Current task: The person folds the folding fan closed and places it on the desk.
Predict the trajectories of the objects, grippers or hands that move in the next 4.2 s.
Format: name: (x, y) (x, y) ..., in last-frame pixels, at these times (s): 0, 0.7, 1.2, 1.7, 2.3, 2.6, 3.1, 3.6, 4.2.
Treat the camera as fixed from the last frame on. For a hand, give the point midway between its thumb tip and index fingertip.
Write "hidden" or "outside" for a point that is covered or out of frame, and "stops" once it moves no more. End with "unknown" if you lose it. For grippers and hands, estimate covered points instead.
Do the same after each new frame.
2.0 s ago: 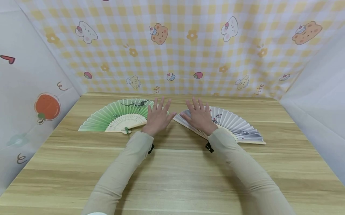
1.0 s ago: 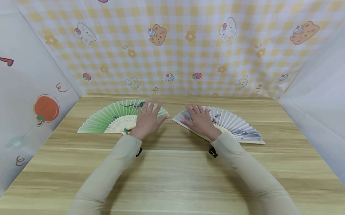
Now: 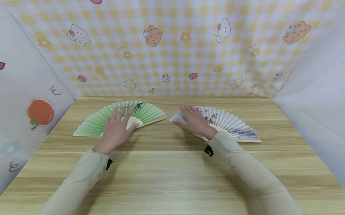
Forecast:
left hand: (132, 115) (112, 123) (100, 126) (91, 124) (85, 122) (83, 123) (81, 123) (79, 124) (76, 125)
right hand: (174, 113) (165, 113) (161, 112) stops

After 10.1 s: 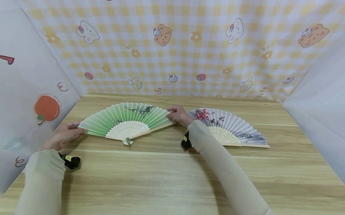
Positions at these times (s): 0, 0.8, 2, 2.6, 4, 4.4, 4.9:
green folding fan: (127, 121) (127, 122) (129, 118) (131, 115) (138, 113) (143, 112) (150, 114)
right hand: (164, 113) (164, 114) (169, 114) (174, 117) (186, 119) (192, 119) (198, 117)

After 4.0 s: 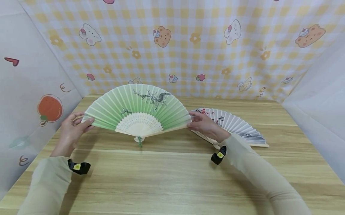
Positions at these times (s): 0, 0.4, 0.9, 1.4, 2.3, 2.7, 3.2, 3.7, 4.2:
green folding fan: (139, 112) (143, 112) (150, 113) (155, 113) (160, 117) (161, 117) (162, 115) (164, 114) (165, 117)
left hand: (86, 117) (90, 117) (98, 115) (103, 116) (108, 117) (109, 116) (108, 115) (111, 115) (115, 116)
right hand: (186, 119) (191, 119) (197, 116) (203, 115) (206, 114) (207, 113) (208, 111) stops

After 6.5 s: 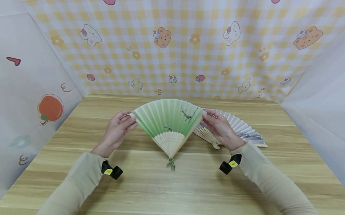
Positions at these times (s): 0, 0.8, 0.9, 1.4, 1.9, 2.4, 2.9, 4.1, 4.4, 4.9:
green folding fan: (169, 130) (170, 132) (170, 132) (171, 133) (172, 135) (172, 136) (172, 139) (171, 141) stops
left hand: (131, 115) (135, 114) (136, 114) (139, 113) (142, 113) (144, 114) (146, 115) (152, 115) stops
right hand: (202, 113) (200, 111) (199, 111) (197, 109) (196, 109) (193, 110) (190, 111) (185, 112) (184, 113) (182, 113)

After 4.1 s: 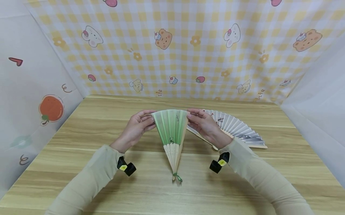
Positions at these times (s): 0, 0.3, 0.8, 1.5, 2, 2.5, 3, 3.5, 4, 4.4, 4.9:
left hand: (153, 116) (153, 116) (155, 116) (156, 114) (158, 115) (159, 115) (160, 115) (162, 113) stops
right hand: (186, 113) (185, 114) (183, 114) (181, 114) (181, 114) (180, 114) (179, 113) (179, 112) (174, 113) stops

